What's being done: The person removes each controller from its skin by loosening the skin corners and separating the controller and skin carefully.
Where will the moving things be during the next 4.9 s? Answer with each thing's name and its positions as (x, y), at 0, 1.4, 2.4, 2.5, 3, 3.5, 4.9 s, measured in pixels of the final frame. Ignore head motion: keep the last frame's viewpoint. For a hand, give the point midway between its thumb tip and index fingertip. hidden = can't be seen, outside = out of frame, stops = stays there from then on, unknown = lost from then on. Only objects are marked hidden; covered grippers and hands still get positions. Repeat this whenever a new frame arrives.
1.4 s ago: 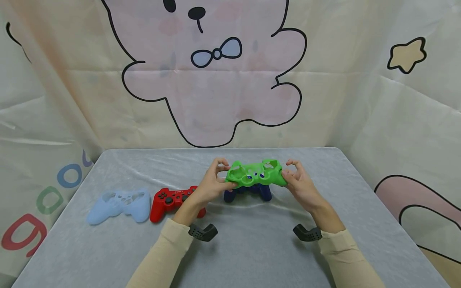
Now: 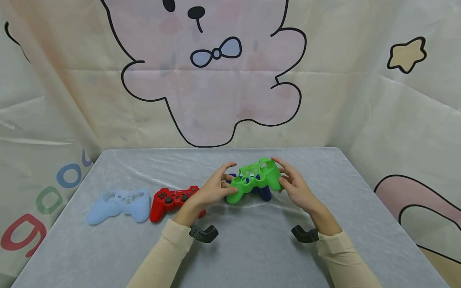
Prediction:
green silicone controller skin: (254, 178) (250, 180) (251, 176) (250, 177) (250, 179) (253, 180) (268, 183)
left hand: (241, 176) (236, 179) (236, 173) (236, 173) (238, 176) (241, 179) (255, 185)
right hand: (279, 168) (272, 174) (274, 174) (274, 175) (272, 175) (274, 176) (288, 179)

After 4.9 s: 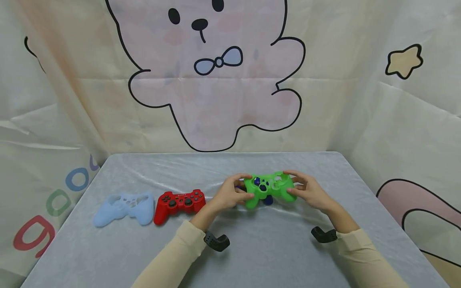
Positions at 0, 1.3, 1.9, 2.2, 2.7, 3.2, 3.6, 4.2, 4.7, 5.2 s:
green silicone controller skin: (269, 186) (289, 192) (299, 193) (302, 193) (309, 193) (315, 196) (321, 197) (320, 200) stops
left hand: (257, 188) (279, 191) (290, 193) (295, 194) (303, 195) (309, 198) (315, 200) (313, 202) (310, 202) (308, 202)
right hand: (289, 182) (308, 185) (318, 186) (323, 185) (330, 187) (336, 188) (340, 190) (340, 195) stops

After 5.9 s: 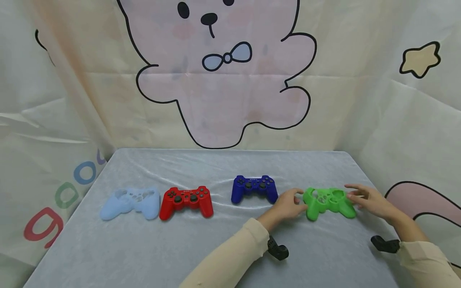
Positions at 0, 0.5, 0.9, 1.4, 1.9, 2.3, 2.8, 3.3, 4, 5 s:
left hand: (310, 200) (307, 200) (302, 201) (288, 198) (258, 192) (246, 190) (238, 187) (238, 184) (240, 186) (243, 185)
right hand: (350, 192) (351, 188) (341, 189) (330, 189) (314, 190) (303, 191) (288, 191) (278, 186) stops

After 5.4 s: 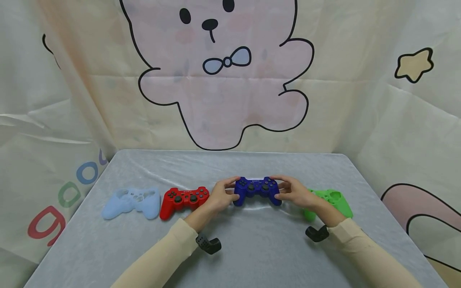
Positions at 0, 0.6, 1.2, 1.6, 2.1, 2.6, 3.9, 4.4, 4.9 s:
dark blue game controller: (257, 187) (262, 192) (270, 197) (275, 200) stops
left hand: (243, 188) (248, 193) (256, 198) (261, 201) stops
right hand: (276, 188) (281, 192) (290, 197) (294, 199) (296, 201) (295, 202) (296, 202) (296, 201) (295, 197)

